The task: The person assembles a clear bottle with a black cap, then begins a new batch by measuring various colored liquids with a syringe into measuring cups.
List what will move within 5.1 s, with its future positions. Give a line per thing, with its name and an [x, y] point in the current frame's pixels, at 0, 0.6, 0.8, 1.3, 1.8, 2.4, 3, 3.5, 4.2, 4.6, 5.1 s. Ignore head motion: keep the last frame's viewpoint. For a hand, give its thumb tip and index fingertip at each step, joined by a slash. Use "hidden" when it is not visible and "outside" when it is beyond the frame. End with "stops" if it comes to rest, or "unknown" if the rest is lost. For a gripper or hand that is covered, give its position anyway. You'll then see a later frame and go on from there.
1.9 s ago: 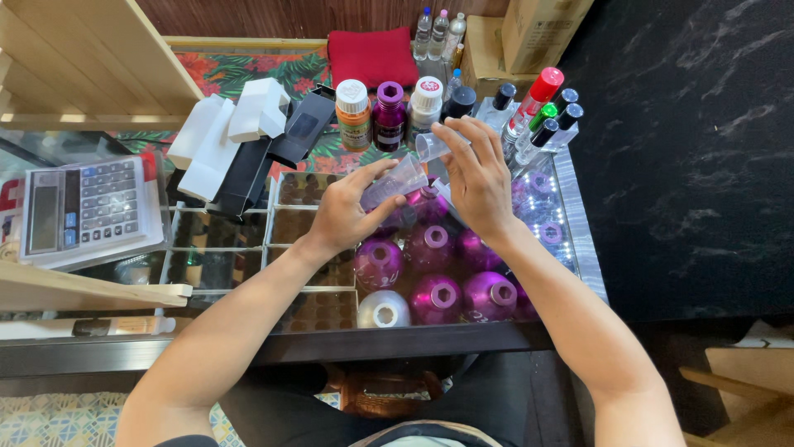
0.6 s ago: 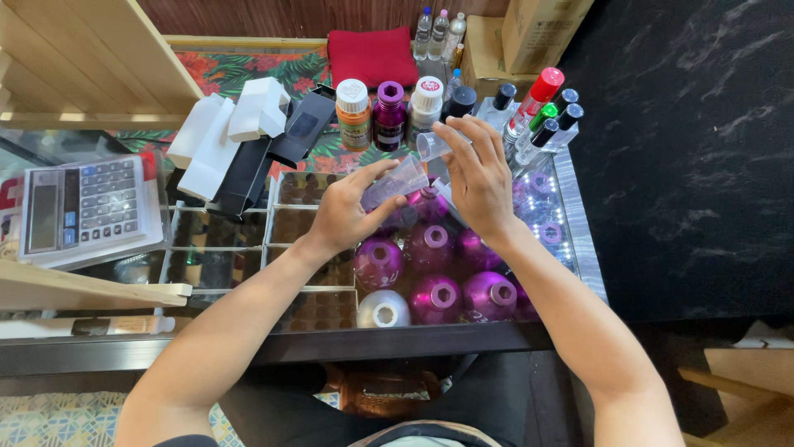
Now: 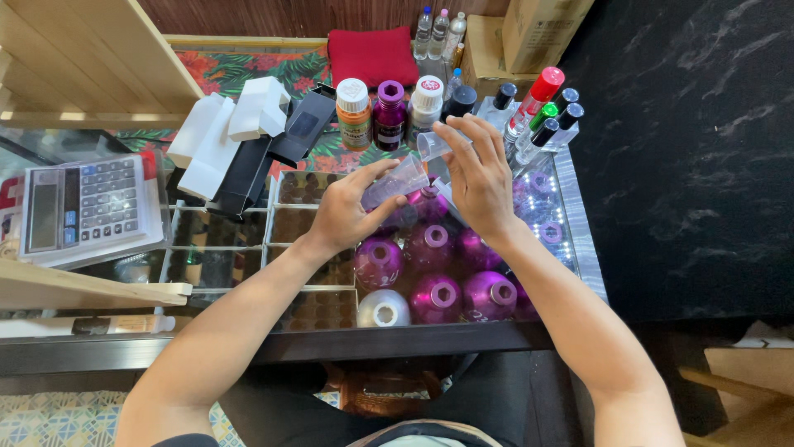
large clear measuring cup: [392, 183] [392, 181] [392, 181] [392, 180] [392, 179] [391, 180] [391, 180] [391, 180] [386, 175] [380, 172] [378, 172]
left hand: [406, 198]/[399, 161] [404, 195]/[397, 159] [404, 195]/[396, 159] [404, 194]/[394, 159] [405, 194]/[395, 159] [405, 195]/[395, 160] [405, 195]/[396, 160] [403, 195]/[392, 159] [398, 189]/[382, 147] [391, 189]/[379, 148] [390, 188]/[378, 147]
right hand: [448, 148]/[437, 125] [446, 149]/[433, 128] [445, 150]/[430, 131] [445, 154]/[418, 142] [439, 158]/[411, 151] [437, 157]/[410, 151] [436, 158]/[409, 152] [447, 150]/[436, 127] [442, 150]/[458, 122] [440, 158]/[465, 115] [461, 178]/[479, 158]

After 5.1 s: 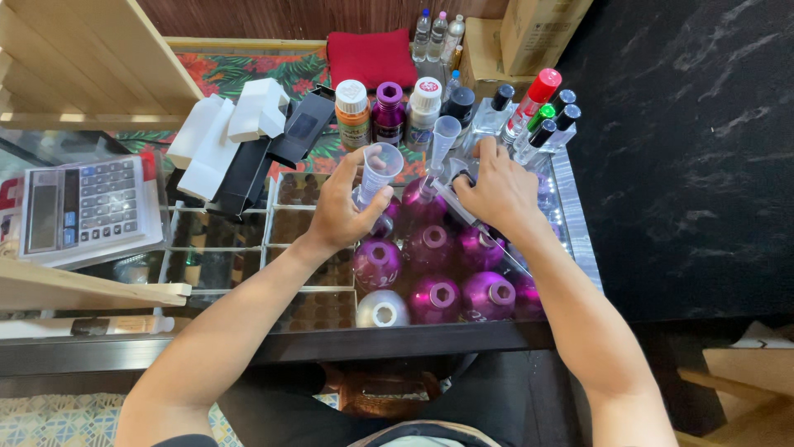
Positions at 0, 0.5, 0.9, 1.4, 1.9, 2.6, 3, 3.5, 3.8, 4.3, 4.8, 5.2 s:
black handheld electric mixer: [465, 180] [482, 161] [486, 143] [502, 135] [510, 134] [493, 144] [491, 147] [486, 149] stops
left hand: [389, 188]/[378, 147] [390, 187]/[380, 148] [388, 187]/[379, 149] [384, 186]/[378, 151] [392, 192]/[387, 153] [400, 198]/[394, 163] stops
right hand: [460, 179]/[478, 159] [471, 152]/[478, 155] [526, 113]/[495, 108] [543, 123]/[529, 109] [552, 126]/[538, 108] [529, 131]/[523, 115] [523, 125]/[523, 111] [514, 128]/[518, 114] stops

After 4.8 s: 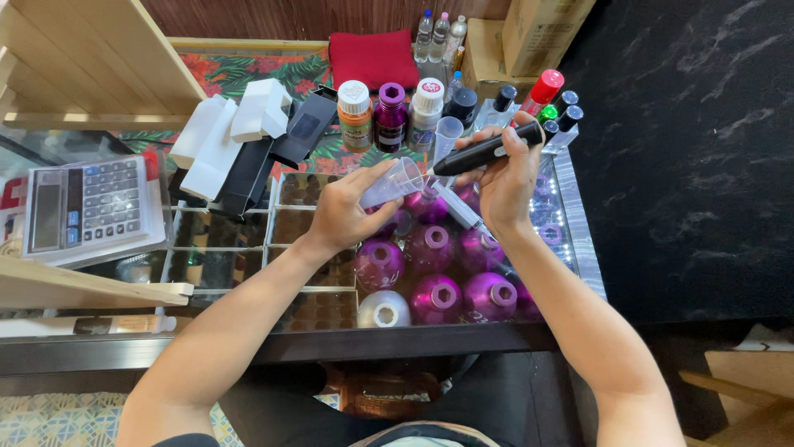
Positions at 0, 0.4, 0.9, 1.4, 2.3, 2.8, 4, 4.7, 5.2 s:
large clear measuring cup: [391, 183] [390, 182] [392, 184] [392, 184] [392, 184] [391, 183] [391, 183] [386, 179] [370, 169]
black handheld electric mixer: [486, 150] [486, 150] [486, 150] [486, 150] [485, 150] [484, 149] [484, 147] [501, 144] [504, 141]
left hand: [401, 200]/[397, 164] [403, 200]/[398, 163] [402, 200]/[398, 163] [403, 200]/[399, 164] [402, 200]/[398, 165] [401, 199]/[397, 164] [402, 201]/[397, 165] [396, 196]/[388, 160] [393, 183]/[370, 149]
right hand: [513, 130]/[518, 114] [514, 130]/[518, 115] [512, 130]/[519, 115] [511, 131]/[518, 115] [510, 131]/[516, 118] [523, 139]/[507, 119] [516, 136]/[510, 119] [541, 135]/[530, 118] [540, 134]/[525, 122]

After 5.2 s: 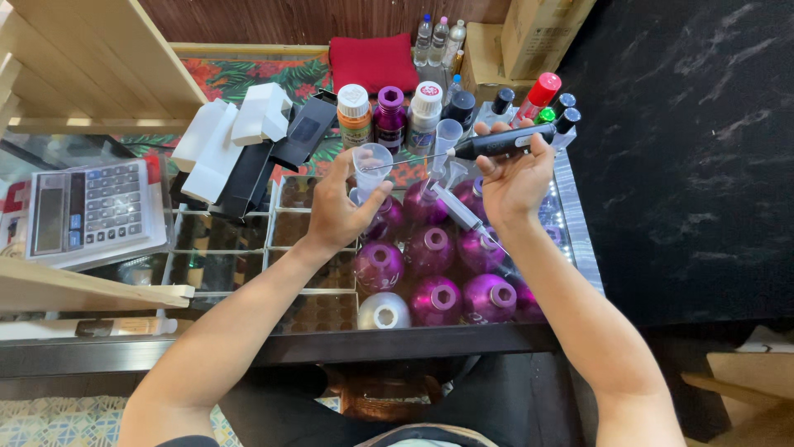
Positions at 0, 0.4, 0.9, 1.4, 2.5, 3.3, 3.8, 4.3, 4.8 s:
large clear measuring cup: [370, 171] [369, 171] [369, 170] [368, 170] [375, 159] stops
black handheld electric mixer: [502, 143] [505, 143] [482, 167] [472, 158] hidden [487, 189] stops
clear glass perfume bottle: [491, 117] [491, 117] [491, 117] [491, 117] [491, 117] [491, 117] [493, 130] [495, 129] [439, 184]
black bottle cap: [504, 99] [504, 99] [504, 99] [504, 99] [504, 99] [504, 99] [506, 111] [509, 123] [455, 170]
left hand: [393, 185]/[370, 152] [391, 184]/[369, 152] [386, 184]/[368, 150] [387, 182]/[369, 149] [381, 190]/[368, 156] [378, 195]/[368, 165] [380, 196]/[368, 168] [377, 192]/[365, 161] [383, 177]/[347, 161]
right hand: [538, 136]/[523, 124] [542, 129]/[516, 118] [484, 131]/[480, 106] [459, 166]/[468, 130] [473, 161]/[482, 140] [487, 148]/[492, 104] [500, 138]/[501, 107] [502, 135]/[507, 112] [449, 176]/[442, 158]

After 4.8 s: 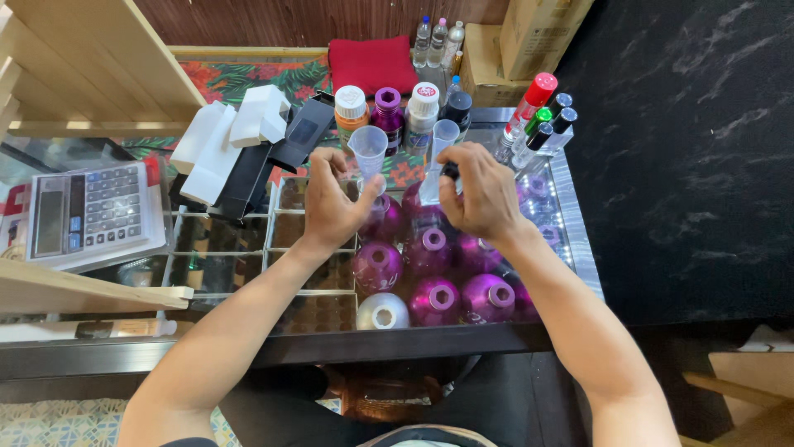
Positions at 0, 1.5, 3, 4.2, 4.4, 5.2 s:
clear glass perfume bottle: [433, 185] [388, 210] stops
black bottle cap: [450, 170] [398, 200] [401, 199] [422, 172] [417, 182] hidden
left hand: [380, 178]/[344, 163] [405, 224]/[395, 202] stops
right hand: [446, 176]/[438, 158] [398, 208]/[386, 190] [394, 211]/[395, 182] [420, 177]/[414, 162] [418, 187]/[414, 168] [391, 207]/[396, 194]

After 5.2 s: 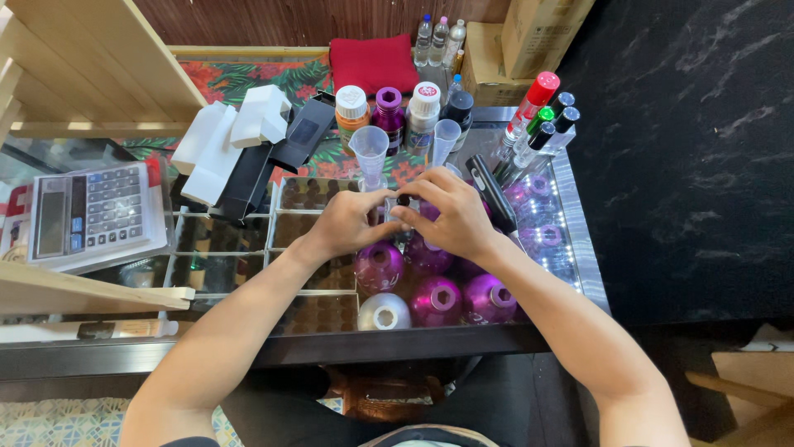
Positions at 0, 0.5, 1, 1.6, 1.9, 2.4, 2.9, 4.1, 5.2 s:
left hand: [406, 223]/[401, 200] [410, 228]/[403, 196] [408, 220]/[406, 207] [395, 201]/[415, 220] [403, 218]/[404, 208] [411, 222]/[408, 196] [414, 225]/[418, 198] [410, 225]/[414, 203] [409, 226]/[406, 210]
right hand: [393, 207]/[397, 194] [403, 201]/[417, 199] [410, 187]/[434, 221] [410, 187]/[431, 219] [405, 186]/[422, 196] [389, 208]/[414, 197] [391, 209]/[404, 199] [396, 206]/[391, 192] [398, 208]/[395, 203]

